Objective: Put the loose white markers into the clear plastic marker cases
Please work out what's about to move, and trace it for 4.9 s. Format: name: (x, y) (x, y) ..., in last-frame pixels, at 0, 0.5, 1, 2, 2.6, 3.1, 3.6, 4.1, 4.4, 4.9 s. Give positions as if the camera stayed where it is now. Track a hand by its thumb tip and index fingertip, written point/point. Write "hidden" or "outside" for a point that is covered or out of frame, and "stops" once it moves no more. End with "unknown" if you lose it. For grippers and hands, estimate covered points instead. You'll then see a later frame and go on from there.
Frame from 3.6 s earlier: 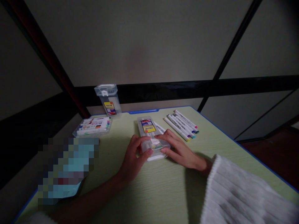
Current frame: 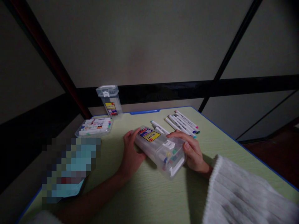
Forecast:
clear plastic case filled with markers: (159, 148) (160, 146) (156, 139) (165, 141) (175, 126) (173, 133) (171, 132) (160, 126) (162, 127) (152, 119)
left hand: (144, 150)/(141, 130) (148, 150)/(141, 132) (142, 149)/(137, 131) (148, 149)/(141, 131) (153, 154)/(155, 136) (158, 156)/(154, 146) (159, 158)/(151, 149) (154, 147)/(146, 145) (155, 149)/(147, 145) (145, 149)/(145, 148)
right hand: (184, 144)/(167, 140) (184, 133)/(172, 131) (183, 121)/(167, 124) (158, 157)/(151, 142) (189, 123)/(165, 120) (186, 123)/(163, 127) (181, 123)/(161, 125) (165, 135)/(161, 128) (161, 133)/(160, 127) (152, 129)/(156, 117)

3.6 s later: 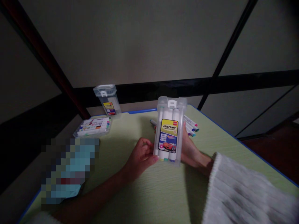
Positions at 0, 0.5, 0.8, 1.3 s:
clear plastic case filled with markers: (170, 131) (159, 125) (160, 126) (150, 118)
left hand: (158, 156)/(150, 148) (153, 146)/(145, 144) (154, 148)/(146, 144) (144, 148)/(144, 147)
right hand: (180, 121)/(160, 123) (164, 133)/(160, 127) (160, 131)/(158, 126) (150, 128)/(155, 115)

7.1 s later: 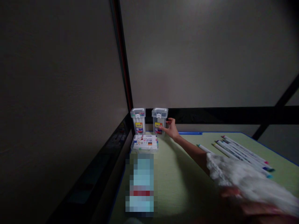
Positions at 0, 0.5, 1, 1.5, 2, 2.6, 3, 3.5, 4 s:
empty clear plastic marker case: (160, 122) (163, 122) (171, 120) (203, 135) (203, 150) (214, 150) (211, 151) (209, 151) (200, 148)
right hand: (159, 127)/(167, 119) (161, 124)/(166, 119) (170, 123)/(174, 119) (205, 140)/(203, 133) (208, 155)/(207, 147) (217, 154)/(217, 147) (237, 153)/(220, 147) (240, 150)/(228, 143) (232, 163)/(222, 146)

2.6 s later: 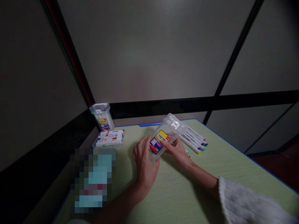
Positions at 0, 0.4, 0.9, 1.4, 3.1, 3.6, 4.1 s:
empty clear plastic marker case: (163, 138) (161, 139) (160, 139) (152, 138) stops
left hand: (155, 156)/(151, 139) (149, 157)/(147, 139) (147, 151)/(136, 135) (145, 145)/(130, 138) unknown
right hand: (162, 141)/(166, 135) (175, 138)/(169, 135) (180, 135)/(175, 130) (172, 146)/(170, 134) (161, 157)/(160, 150) (162, 156)/(160, 150) (161, 154)/(159, 148)

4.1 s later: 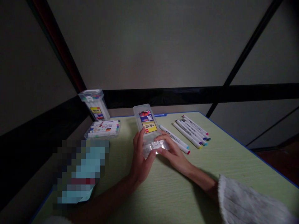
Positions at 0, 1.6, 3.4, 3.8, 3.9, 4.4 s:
empty clear plastic marker case: (149, 129) (147, 133) (147, 137) (148, 136) (148, 136) (150, 133)
left hand: (153, 150)/(145, 129) (141, 137)/(138, 127) unknown
right hand: (156, 148)/(154, 141) (155, 148)/(158, 129) (158, 173)/(153, 133) (159, 167)/(153, 140) (160, 166)/(154, 142) (164, 167)/(160, 144)

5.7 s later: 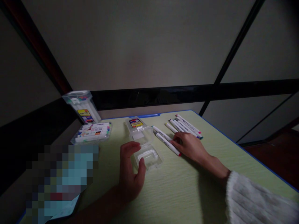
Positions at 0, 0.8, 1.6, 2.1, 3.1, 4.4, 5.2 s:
white marker with teal ends: (166, 136) (168, 131) (156, 145) (159, 145) (177, 159) (172, 154) (172, 158)
right hand: (171, 141)/(174, 143) (173, 137)/(176, 142) (170, 141)/(169, 139) (170, 141)/(173, 137) (160, 159)/(167, 165) (160, 163)/(158, 161) (159, 156)/(167, 164)

